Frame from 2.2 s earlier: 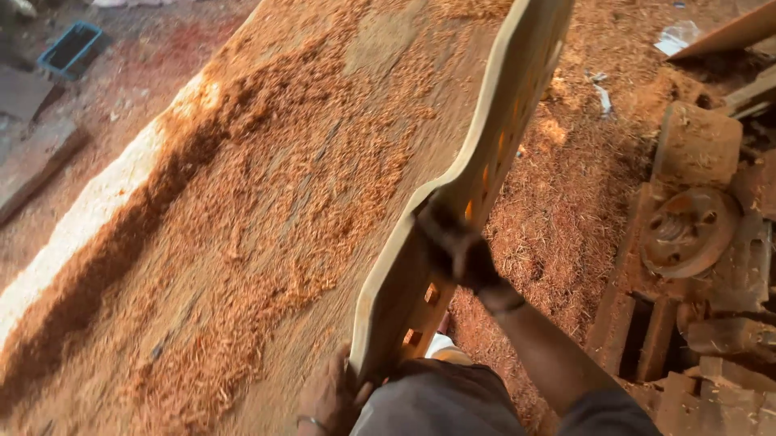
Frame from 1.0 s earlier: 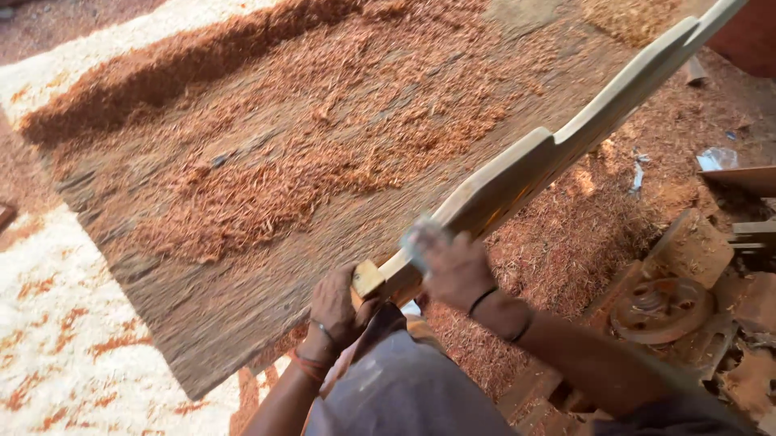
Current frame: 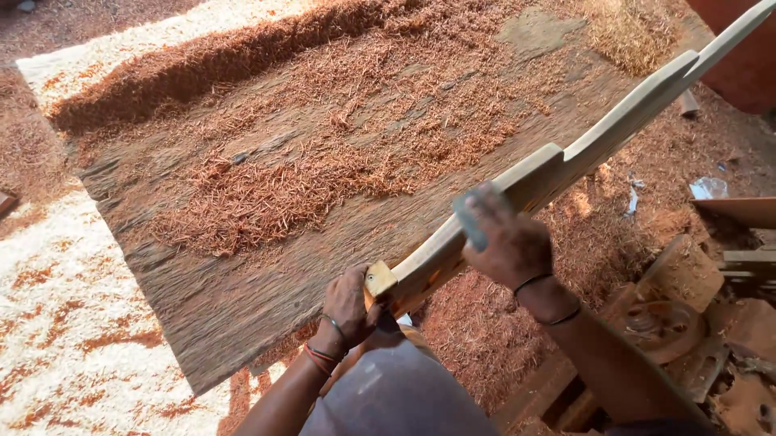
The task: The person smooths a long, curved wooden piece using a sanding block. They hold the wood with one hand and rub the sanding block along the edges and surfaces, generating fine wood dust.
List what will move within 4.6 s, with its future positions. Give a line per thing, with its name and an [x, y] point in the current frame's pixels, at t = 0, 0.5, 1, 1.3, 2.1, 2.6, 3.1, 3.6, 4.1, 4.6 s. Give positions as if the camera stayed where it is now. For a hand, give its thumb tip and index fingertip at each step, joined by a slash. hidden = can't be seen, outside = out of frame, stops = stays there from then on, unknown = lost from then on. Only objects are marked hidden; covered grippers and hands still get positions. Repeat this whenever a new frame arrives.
grey sanding block: [481, 214] [492, 205] [476, 217] [477, 227] [468, 224] [499, 202] [466, 232] [479, 208] [490, 198] [486, 202]
right hand: [469, 249]/[466, 204] [474, 241]/[480, 194] [463, 252]/[455, 209] [470, 262]/[468, 212] [468, 259]/[461, 213] [484, 230]/[486, 182] [471, 262]/[464, 210] [477, 238]/[475, 189] [480, 231]/[486, 183] [473, 230]/[476, 190]

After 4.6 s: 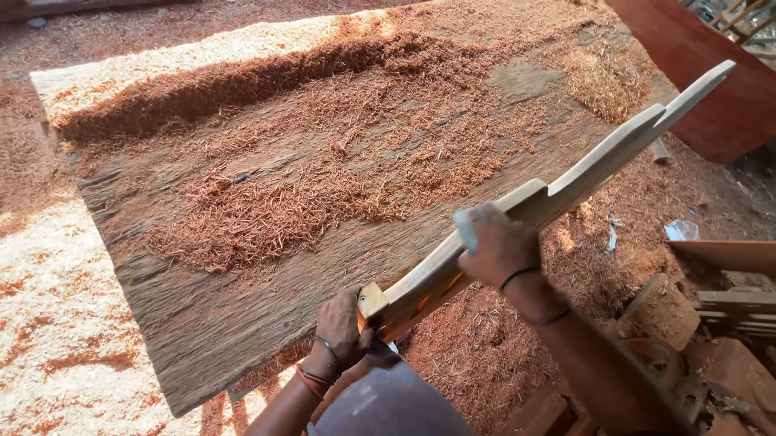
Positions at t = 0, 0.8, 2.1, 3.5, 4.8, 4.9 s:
grey sanding block: [475, 228] [396, 281] [405, 278] [422, 264] [425, 278] [411, 292]
long curved wooden panel with slots: [554, 201] [547, 189] [546, 188] [547, 188] [553, 192] [552, 194]
right hand: [462, 254]/[465, 216] [404, 301]/[406, 270] [409, 301]/[414, 273] [429, 297]/[424, 253] [423, 301]/[419, 260] [414, 319]/[405, 278]

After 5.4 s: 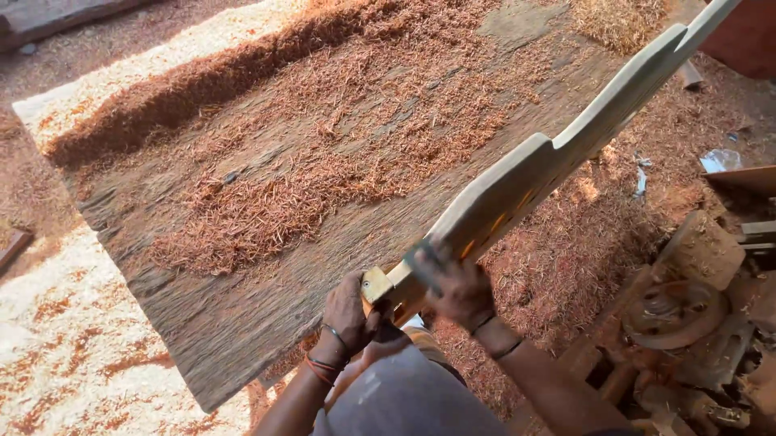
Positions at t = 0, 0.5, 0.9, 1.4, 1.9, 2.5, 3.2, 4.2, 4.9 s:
grey sanding block: [428, 263] [447, 244] [422, 275] [426, 271] [450, 244] [452, 241] [440, 255] [447, 241] [449, 245]
long curved wooden panel with slots: [560, 161] [563, 161] [560, 165] [562, 163] [561, 161] [563, 165] [567, 170] [565, 175] [567, 181]
right hand: [435, 282]/[425, 245] [451, 270]/[442, 233] [433, 292]/[417, 256] [439, 284]/[416, 252] [454, 269]/[441, 234] [431, 268]/[441, 234] [421, 274]/[438, 241] [423, 265]/[444, 227] [431, 258]/[454, 219]

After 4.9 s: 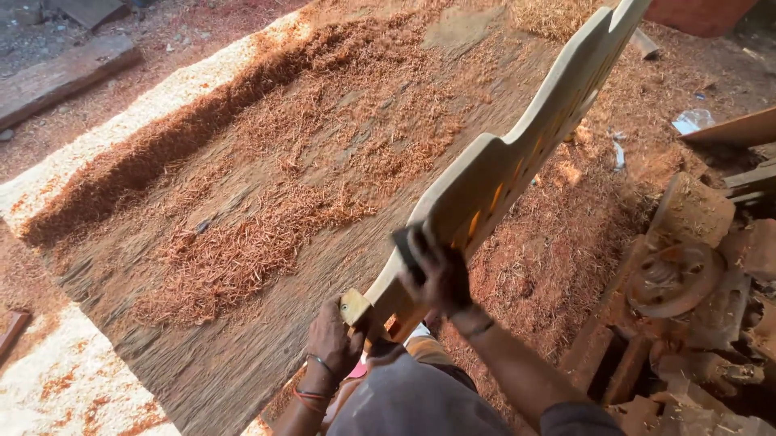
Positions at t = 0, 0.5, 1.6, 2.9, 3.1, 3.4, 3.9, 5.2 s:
grey sanding block: [415, 249] [444, 214] [415, 242] [414, 242] [405, 271] [399, 283] [393, 295] [395, 296]
right hand: [401, 265]/[413, 223] [422, 233]/[442, 191] [413, 273]/[410, 232] [410, 278]/[405, 237] [413, 289]/[399, 253] [410, 297]/[396, 261] [399, 305]/[388, 274] [389, 311]/[391, 281]

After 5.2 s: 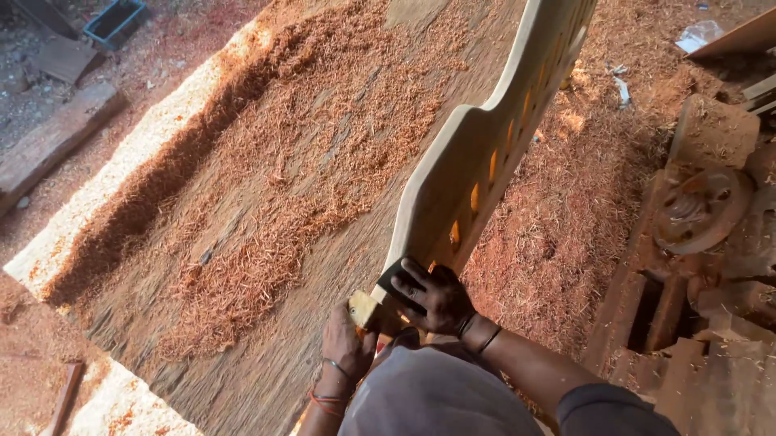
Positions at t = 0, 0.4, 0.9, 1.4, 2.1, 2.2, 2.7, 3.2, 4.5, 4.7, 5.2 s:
grey sanding block: [404, 285] [403, 277] [409, 246] [424, 198] [440, 173] [460, 152] [471, 162] [481, 139] [425, 206] [417, 229] [421, 200]
long curved wooden panel with slots: [504, 128] [504, 124] [505, 127] [504, 124] [510, 123] [510, 126] [524, 121] [529, 118] [501, 123] stops
left hand: [373, 326]/[351, 297] [369, 329]/[349, 296] [370, 327]/[350, 296] [371, 329]/[351, 297] [370, 324]/[350, 298] [371, 324]/[349, 298] [389, 307]/[357, 301] [376, 298]/[360, 303] stops
right hand: [400, 300]/[397, 271] [397, 295]/[396, 261] [402, 265]/[401, 227] [410, 233]/[413, 189] [428, 208]/[430, 163] [436, 188]/[447, 139] [450, 201]/[455, 156] [468, 177]/[466, 128] [415, 239]/[400, 212] [418, 240]/[404, 212] [416, 232]/[400, 200]

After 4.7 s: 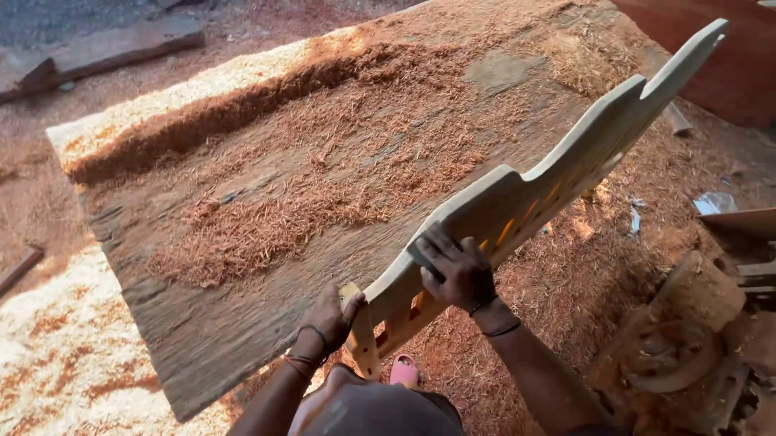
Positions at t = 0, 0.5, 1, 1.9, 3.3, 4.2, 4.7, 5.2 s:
grey sanding block: [430, 251] [445, 228] [429, 251] [499, 196] [392, 280] [493, 318] [521, 309] [455, 385]
long curved wooden panel with slots: [540, 197] [540, 201] [539, 203] [543, 202] [537, 194] [548, 195] [551, 192] [512, 235]
left hand: [361, 295]/[336, 294] [360, 296]/[337, 294] [359, 296]/[337, 294] [356, 296]/[336, 292] [360, 290]/[338, 291] [342, 292]/[329, 279] [391, 268]/[376, 261] [372, 321]/[369, 294]
right hand: [427, 260]/[427, 231] [428, 253]/[428, 220] [423, 274]/[416, 243] [479, 207]/[494, 179] [381, 306]/[379, 271] [520, 298]/[477, 287] [543, 304]/[499, 290] [480, 379]/[448, 355]

